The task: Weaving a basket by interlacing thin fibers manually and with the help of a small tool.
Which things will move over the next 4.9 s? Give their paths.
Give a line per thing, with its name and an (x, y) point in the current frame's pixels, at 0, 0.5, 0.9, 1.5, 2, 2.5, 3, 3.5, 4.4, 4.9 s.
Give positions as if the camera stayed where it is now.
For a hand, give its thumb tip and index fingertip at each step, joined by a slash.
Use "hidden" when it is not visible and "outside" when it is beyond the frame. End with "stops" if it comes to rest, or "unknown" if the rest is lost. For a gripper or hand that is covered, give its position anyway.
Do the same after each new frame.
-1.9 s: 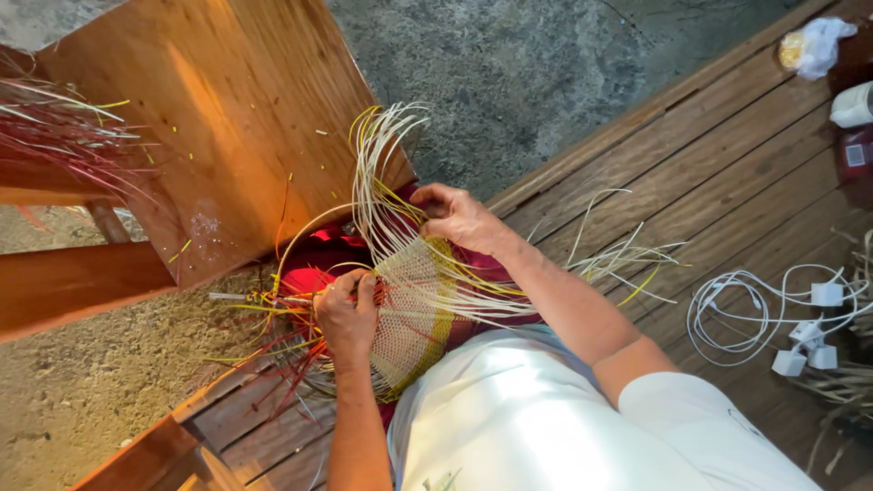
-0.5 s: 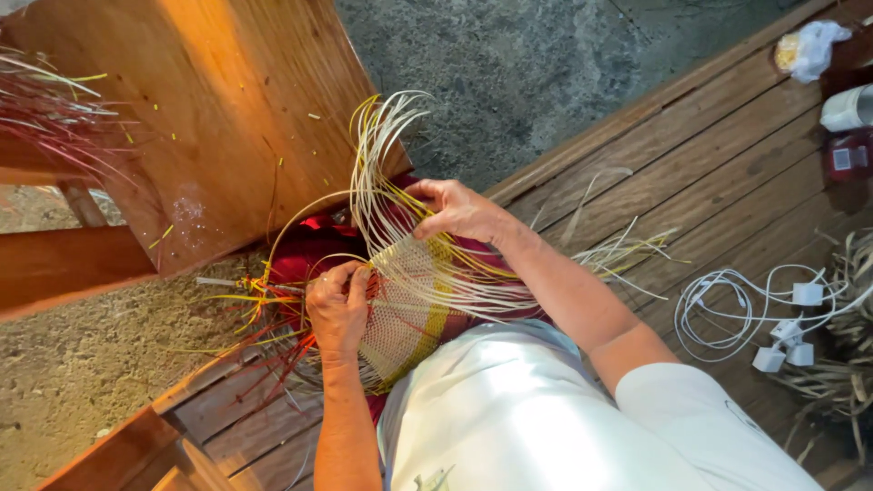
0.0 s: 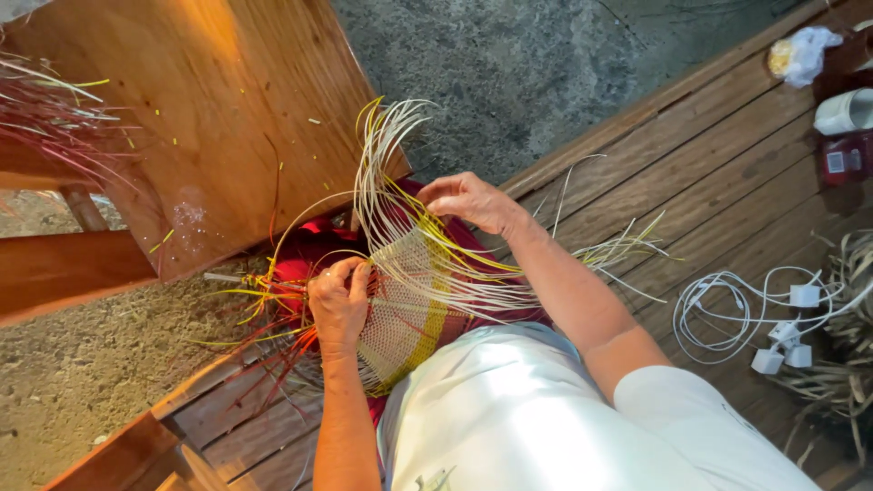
left hand: (367, 268)/(363, 267) (370, 267)/(365, 267) (375, 266)/(369, 263) (375, 263)/(368, 263) (373, 263)/(366, 262) (367, 260)/(360, 258) (366, 258)/(360, 252) (427, 214)/(417, 209) (420, 215)/(413, 206) (412, 216)/(401, 212)
right hand: (430, 211)/(418, 198) (422, 212)/(415, 203) (410, 209)/(403, 197) (424, 190)/(423, 176) (531, 105)/(528, 108) (480, 158)/(484, 164) (419, 205)/(418, 202) (421, 207)/(416, 203) (421, 203)/(406, 201) (425, 207)/(428, 219)

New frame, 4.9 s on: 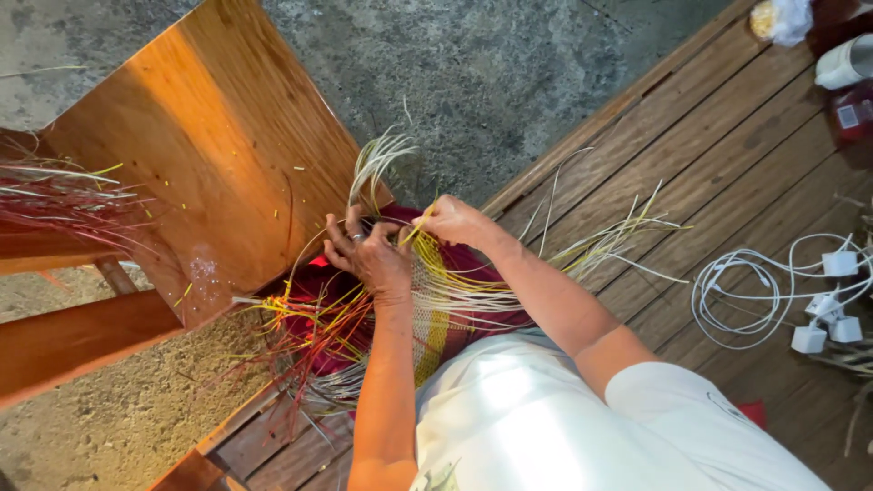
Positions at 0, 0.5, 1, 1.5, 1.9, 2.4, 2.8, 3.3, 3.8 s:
left hand: (409, 234)/(397, 232) (431, 229)/(403, 216) (434, 233)/(417, 231) (433, 229)/(424, 231) (412, 232)/(411, 230) (409, 232)/(395, 230) (426, 228)/(404, 221) (432, 230)/(414, 229) (413, 233)/(408, 217)
right hand: (421, 224)/(426, 235) (430, 206)/(425, 201) (559, 63)/(552, 65) (326, 383)/(317, 381) (416, 216)/(420, 225) (417, 225)/(423, 230) (432, 186)/(426, 190) (522, 65)/(522, 61) (373, 284)/(353, 279)

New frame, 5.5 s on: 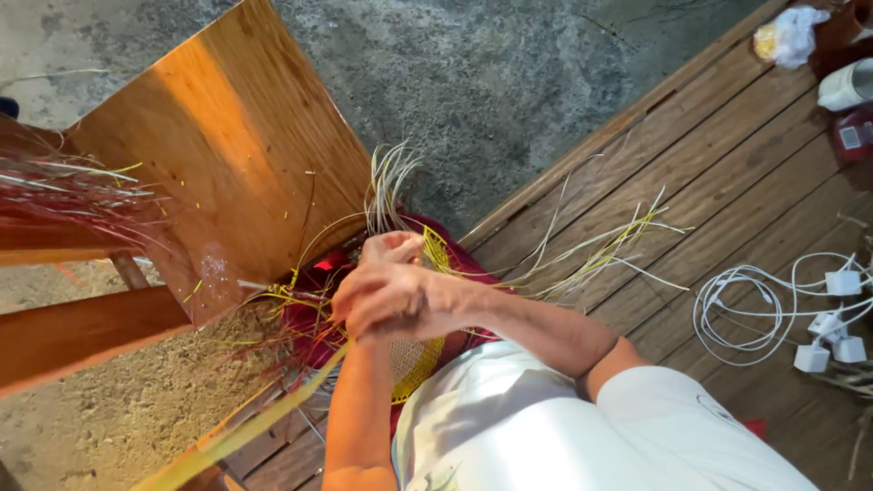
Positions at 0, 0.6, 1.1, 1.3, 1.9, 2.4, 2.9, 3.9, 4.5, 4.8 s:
partly woven fiber basket: (413, 334) (413, 310) (400, 315) (408, 311) (412, 314) (414, 312) (413, 318) (411, 325) (409, 329) (407, 330)
left hand: (414, 248)/(416, 241) (403, 257)/(400, 255) (372, 272)/(367, 269) (366, 274)/(358, 273) (375, 283)/(371, 281) (380, 287)/(378, 284) (378, 288)/(376, 282) (358, 310)/(358, 300) (315, 331)/(313, 327) (314, 330)/(317, 325)
right hand: (362, 340)/(350, 338) (397, 234)/(398, 236) (406, 247)/(402, 237) (431, 249)/(424, 242) (438, 232)/(433, 233) (429, 235)/(429, 234) (432, 233)/(430, 235) (424, 238)/(427, 242) (430, 239)/(434, 243) (430, 240)/(435, 244)

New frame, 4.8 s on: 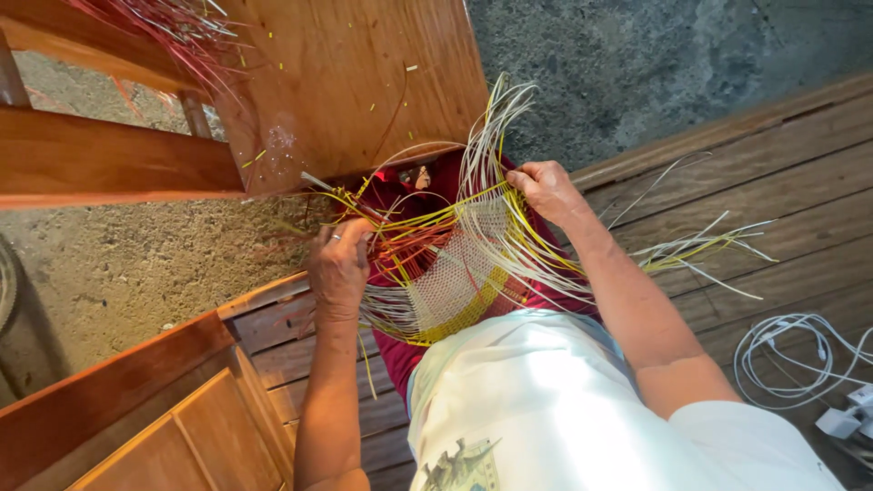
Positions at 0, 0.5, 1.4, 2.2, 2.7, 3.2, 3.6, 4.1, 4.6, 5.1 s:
left hand: (368, 234)/(373, 230) (369, 226)/(371, 227) (362, 261)/(361, 252) (370, 280)/(368, 278) (353, 285)/(354, 278) (353, 280)/(339, 258) (476, 207)/(467, 203) (384, 244)/(379, 240) (371, 266)/(369, 263) (362, 271)/(369, 256)

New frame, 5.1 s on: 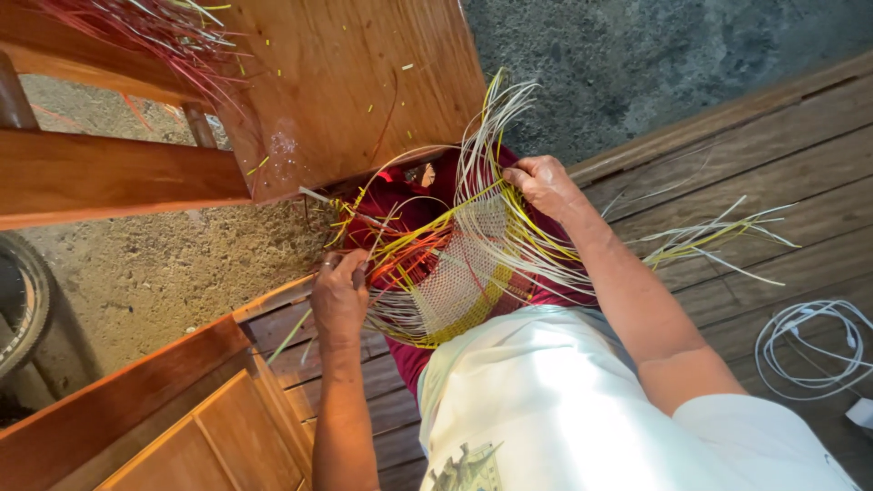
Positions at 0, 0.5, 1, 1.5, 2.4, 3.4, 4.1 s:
left hand: (363, 272)/(369, 257) (366, 256)/(366, 255) (366, 248)/(368, 240) (369, 246)/(370, 240) (371, 238)/(367, 236) (373, 239)/(373, 235) (368, 238)/(373, 219)
right hand: (503, 178)/(503, 180) (503, 178)/(503, 181) (505, 176)/(507, 169) (435, 236)/(429, 224) (428, 245)/(415, 235) (508, 177)/(506, 177) (511, 180)/(508, 178)

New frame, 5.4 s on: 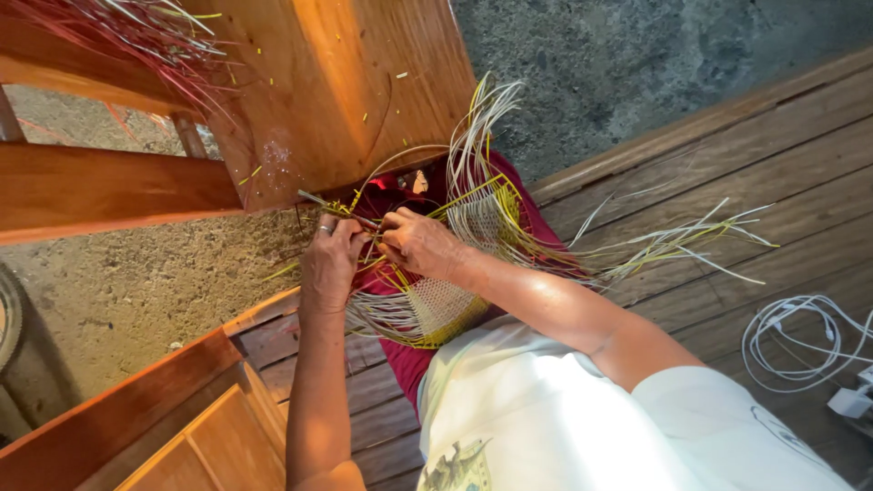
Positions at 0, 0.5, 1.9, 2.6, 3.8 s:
left hand: (369, 239)/(358, 234) (364, 232)/(355, 232) (403, 276)/(399, 270) (381, 274)/(379, 271) (337, 224)/(320, 214)
right hand: (383, 247)/(393, 247) (374, 241)/(379, 243) (377, 248)/(379, 254) (363, 256)/(374, 255) (372, 249)/(376, 251)

